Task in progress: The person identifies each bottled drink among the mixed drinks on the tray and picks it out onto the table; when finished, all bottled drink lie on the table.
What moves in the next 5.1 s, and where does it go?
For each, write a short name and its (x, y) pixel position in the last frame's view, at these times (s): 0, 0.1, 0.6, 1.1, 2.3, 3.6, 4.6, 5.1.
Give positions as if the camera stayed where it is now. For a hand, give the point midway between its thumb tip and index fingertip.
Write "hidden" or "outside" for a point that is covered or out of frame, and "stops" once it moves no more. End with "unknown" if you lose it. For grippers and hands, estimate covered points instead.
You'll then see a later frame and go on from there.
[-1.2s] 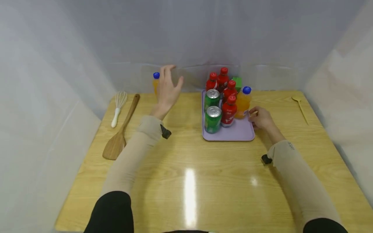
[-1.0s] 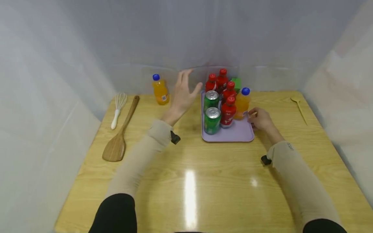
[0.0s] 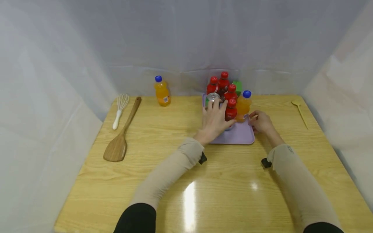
red drink bottle with red cap: (231, 114) (231, 114) (231, 115) (234, 112) (194, 83) (175, 92) (176, 94) (177, 91)

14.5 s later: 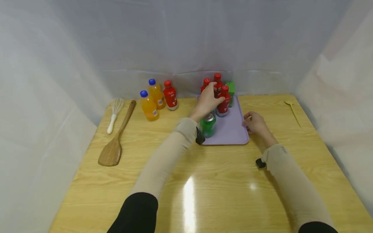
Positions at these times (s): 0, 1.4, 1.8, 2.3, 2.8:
red drink bottle with red cap: (223, 102) (225, 101) (228, 96) (230, 90) (228, 88)

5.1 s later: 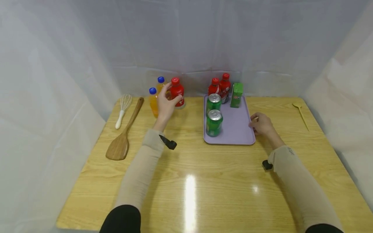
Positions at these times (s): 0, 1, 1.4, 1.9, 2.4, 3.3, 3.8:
red drink bottle with red cap: (177, 93) (173, 101) stops
left hand: (173, 89) (169, 97) (169, 98) (167, 96) (166, 83) (200, 84) (203, 87)

